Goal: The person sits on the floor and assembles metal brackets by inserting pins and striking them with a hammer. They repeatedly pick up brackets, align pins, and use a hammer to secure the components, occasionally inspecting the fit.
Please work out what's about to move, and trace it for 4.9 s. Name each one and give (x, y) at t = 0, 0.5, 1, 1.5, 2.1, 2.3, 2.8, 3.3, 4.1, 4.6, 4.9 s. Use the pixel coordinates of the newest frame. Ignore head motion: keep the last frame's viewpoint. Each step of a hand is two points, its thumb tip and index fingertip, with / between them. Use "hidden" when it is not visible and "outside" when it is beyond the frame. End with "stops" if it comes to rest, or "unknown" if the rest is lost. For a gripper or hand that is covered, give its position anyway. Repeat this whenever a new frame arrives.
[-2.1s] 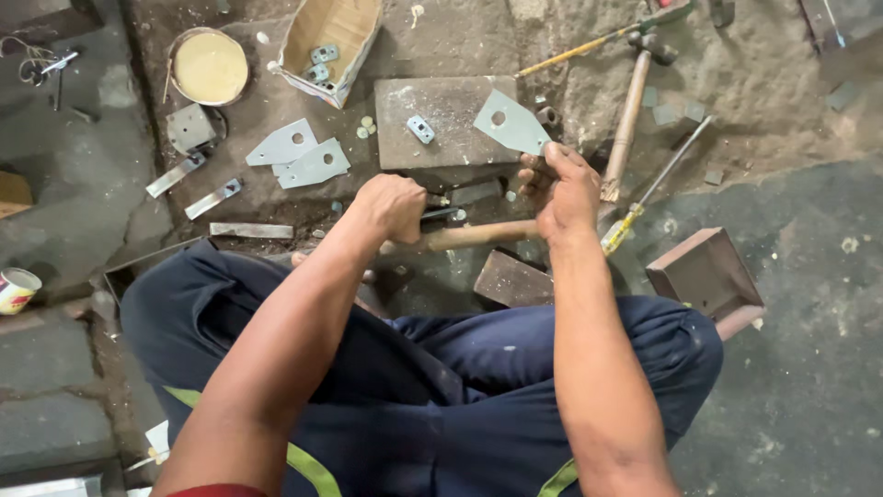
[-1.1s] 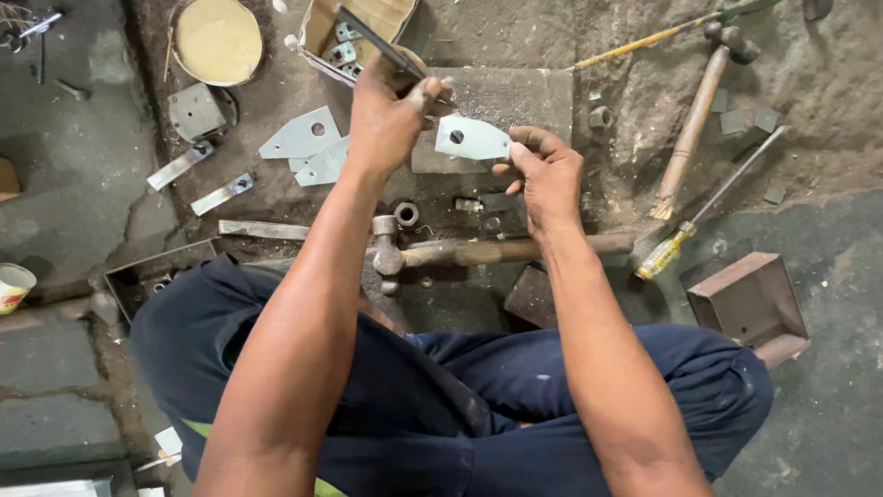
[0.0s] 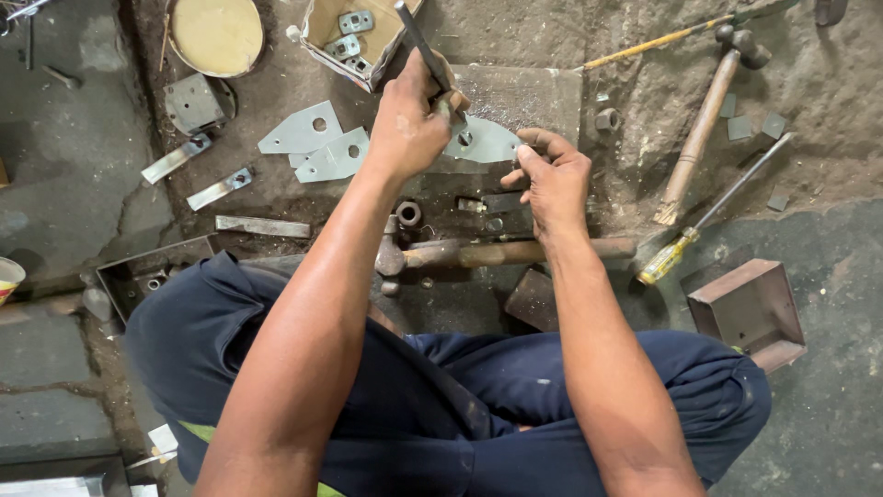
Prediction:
tapered grey metal plate with hole: (481, 141) (495, 147) (495, 147) (495, 147) (495, 147) (495, 147) (495, 147) (495, 147) (486, 121) (484, 114) (482, 114)
dark steel punch rod: (429, 58) (454, 73) (462, 75) (477, 89) (482, 100) (481, 101) (485, 99) (496, 91) (472, 84) (427, 41) (418, 34)
small ball-peen hammer with wooden handle: (704, 124) (704, 124) (714, 136) (566, 251) (656, 229) (704, 170) (605, 192) (518, 299) (506, 295) stops
left hand: (448, 97)/(444, 74) (452, 113)/(456, 80) (453, 114)/(463, 88) (465, 131)/(473, 90) (463, 141)/(480, 90) (465, 138)/(475, 95) (464, 137)/(475, 95) (473, 131)/(491, 77) (453, 122)/(463, 83) (445, 67)/(437, 42) (440, 71)/(430, 47)
right hand: (520, 148)/(519, 134) (624, 113)/(645, 97) (701, 133)/(702, 135) (562, 293)/(564, 231) (619, 243)/(635, 162) (641, 256)/(655, 206) (600, 260)/(617, 189) (515, 292)/(509, 257) (515, 131)/(512, 138) stops

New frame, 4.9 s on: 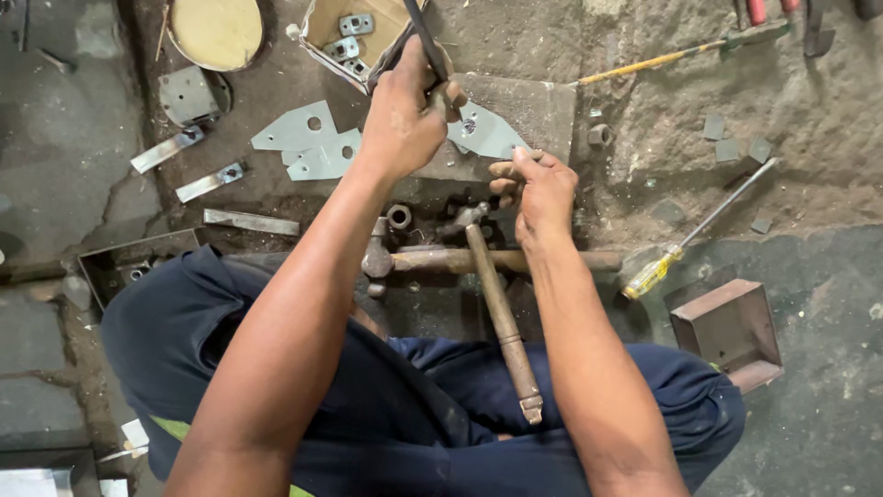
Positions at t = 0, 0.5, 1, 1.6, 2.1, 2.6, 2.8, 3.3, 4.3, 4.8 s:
tapered grey metal plate with hole: (487, 133) (489, 131) (490, 129) (487, 132) (495, 147) (495, 147) (495, 147) (495, 147) (566, 231) (556, 185)
dark steel punch rod: (428, 47) (437, 56) (443, 59) (456, 65) (481, 95) (484, 115) (477, 120) (477, 121) (495, 89) (505, 72)
small ball-peen hammer with wooden handle: (499, 312) (499, 312) (499, 312) (499, 312) (544, 274) (681, 284) (644, 249) (574, 246) (509, 304) (509, 304)
left hand: (446, 86)/(439, 61) (448, 102)/(446, 76) (442, 106)/(440, 59) (447, 119)/(449, 88) (465, 132)/(469, 109) (472, 155)/(483, 104) (471, 155)/(480, 117) (468, 159)/(483, 105) (539, 255)/(553, 236) (481, 115)/(487, 94)
right hand: (519, 148)/(514, 156) (519, 146)/(514, 156) (519, 143)/(512, 151) (524, 147)/(513, 155) (522, 333)/(558, 265) (566, 327)/(599, 244) (575, 318)/(651, 242) (559, 308)/(589, 230) (572, 249)/(563, 251) (579, 152)/(590, 149)

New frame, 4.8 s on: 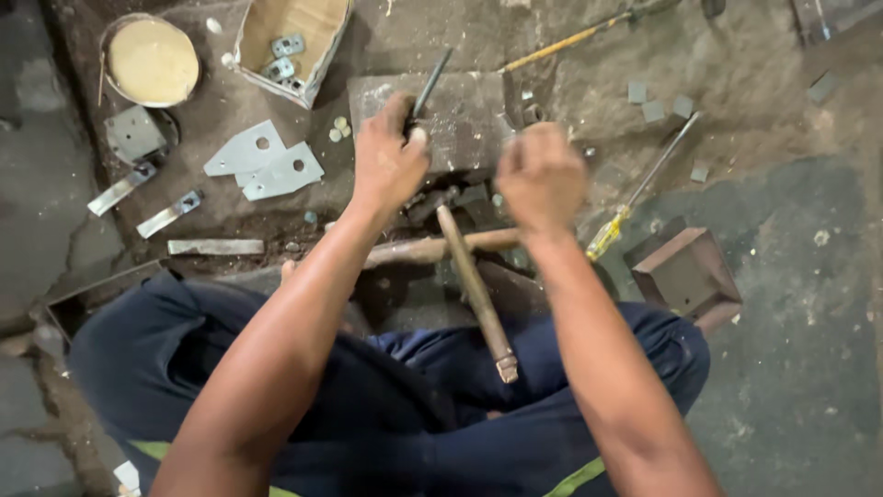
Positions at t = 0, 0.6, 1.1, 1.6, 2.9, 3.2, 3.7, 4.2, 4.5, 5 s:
tapered grey metal plate with hole: (501, 180) (480, 130) (500, 133) (502, 133) (501, 143) (495, 133) (498, 129) (504, 113) (499, 126) (484, 114)
dark steel punch rod: (429, 87) (573, 135) (569, 120) (567, 117) (538, 112) (563, 140) (532, 134) (536, 160) (538, 175) (541, 196)
left hand: (416, 129)/(418, 109) (487, 181)/(468, 123) (498, 200)/(486, 124) (500, 197)/(490, 121) (499, 218)/(492, 133) (498, 206)/(485, 124) (497, 202)/(492, 119) (471, 197)/(481, 130) (486, 201)/(486, 117) (497, 188)/(470, 110)
right hand: (514, 147)/(523, 142) (605, 127)/(594, 134) (582, 115)/(579, 112) (583, 109)/(580, 107) (552, 94)/(545, 95) (574, 132)/(571, 129) (523, 127)/(521, 125) (504, 124)/(510, 124) (551, 95)/(557, 100) (542, 197)/(548, 190)

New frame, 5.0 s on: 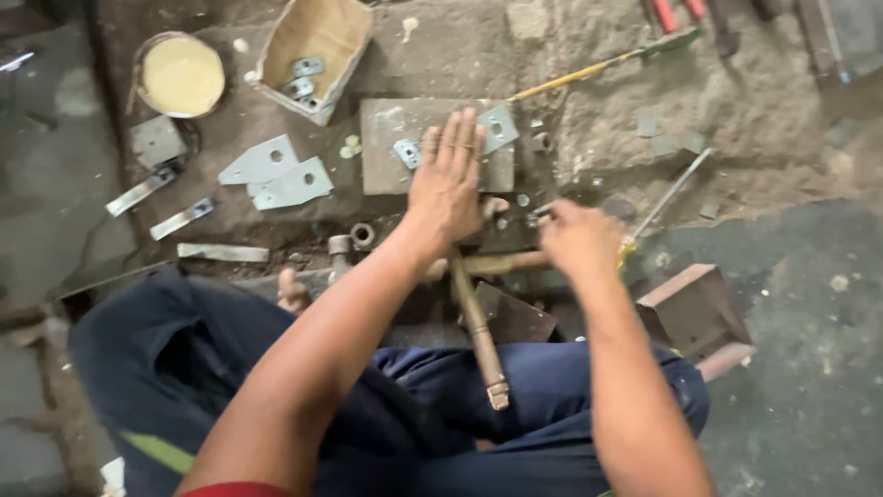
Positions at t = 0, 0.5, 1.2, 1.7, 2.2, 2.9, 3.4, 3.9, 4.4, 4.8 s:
tapered grey metal plate with hole: (491, 131) (486, 141) (482, 140) (480, 141) (484, 134) (366, 124) (374, 130) (378, 136) (366, 127) (370, 124)
dark steel punch rod: (544, 214) (526, 239) stops
small ball-peen hammer with wooden handle: (473, 315) (527, 319) (528, 168) (545, 187) (548, 185) (496, 126) (424, 133) (401, 156) (435, 136) (427, 185)
left hand: (501, 204)/(477, 127) (493, 196)/(468, 129) (498, 212)/(463, 137) (498, 212)/(465, 137) (460, 188)/(462, 135) (355, 133)/(345, 142) (360, 144)/(346, 149) (363, 143)/(351, 148) stops
right hand: (544, 215)/(552, 209) (510, 334)/(519, 299) (538, 214)/(549, 161) (559, 221)/(569, 181) (557, 231)/(564, 195) (503, 184)/(523, 125) (421, 196)/(414, 169) (420, 201)/(419, 154) (440, 202)/(433, 159) (432, 208)/(428, 169)

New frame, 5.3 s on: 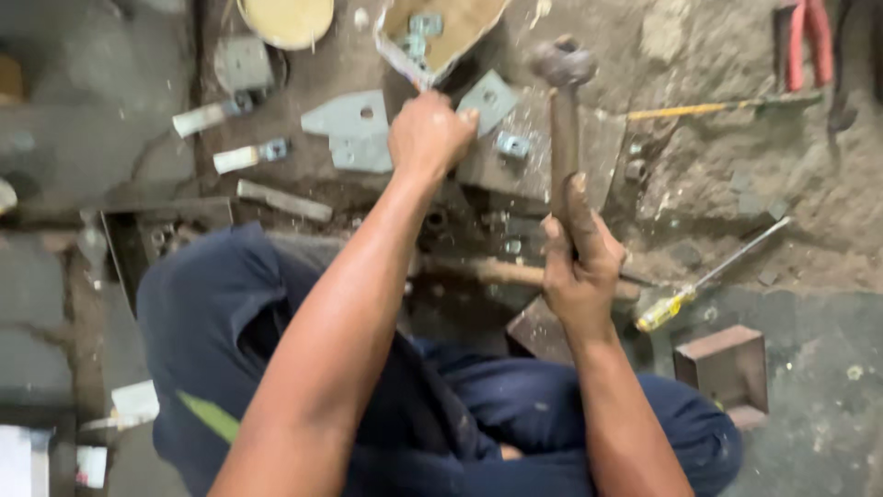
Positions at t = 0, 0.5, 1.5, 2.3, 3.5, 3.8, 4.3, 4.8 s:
tapered grey metal plate with hole: (484, 105) (487, 107) (477, 119) (470, 188) (527, 213) stops
small ball-peen hammer with wooden handle: (567, 159) (552, 169) (533, 176) (583, 180) stops
small shiny bracket with square hole: (513, 144) (513, 144) (513, 144) (512, 158) (529, 246) (526, 247) stops
left hand: (472, 115)/(447, 114) (480, 111)/(452, 107) (477, 123)/(451, 118) (472, 169)/(470, 130) (554, 179)/(517, 198) (559, 175)/(511, 188) (561, 182)/(514, 189) (560, 182)/(515, 190)
right hand: (543, 225)/(555, 186) (547, 219)/(563, 174) (536, 214)/(545, 174) (508, 173)/(509, 153) (538, 265)/(564, 232) (537, 261)/(549, 232) (536, 261)/(552, 233) (539, 271)/(553, 254)

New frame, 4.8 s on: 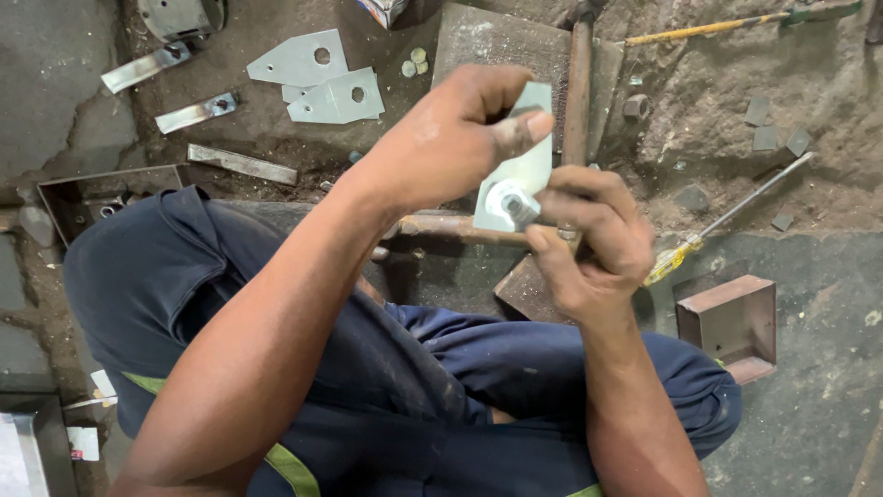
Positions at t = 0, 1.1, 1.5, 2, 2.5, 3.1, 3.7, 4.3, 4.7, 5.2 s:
tapered grey metal plate with hole: (517, 157) (518, 161) (521, 161) (524, 161) (530, 150) (559, 125) (527, 80) (562, 70) (597, 47) (610, 25)
small shiny bracket with square hole: (513, 204) (516, 207) (517, 206) (519, 205) (529, 194) (558, 172) (552, 98) (582, 102) hidden hidden
left hand: (554, 116)/(502, 129) (553, 122)/(514, 136) (554, 125)/(504, 133) (559, 123)/(502, 136) (557, 112)/(518, 125) (553, 172)/(568, 134) (512, 97)/(525, 61) (559, 116)/(556, 32) (602, 110)/(574, 0) (616, 94)/outside
right hand: (530, 225)/(546, 204) (511, 221)/(535, 178) (516, 218)/(543, 188) (518, 219)/(543, 188) (528, 211)/(553, 166) (554, 187)/(578, 150) (814, 286)/(815, 277) (699, 328)/(704, 332) (682, 320)/(684, 323) (683, 324)/(682, 322)

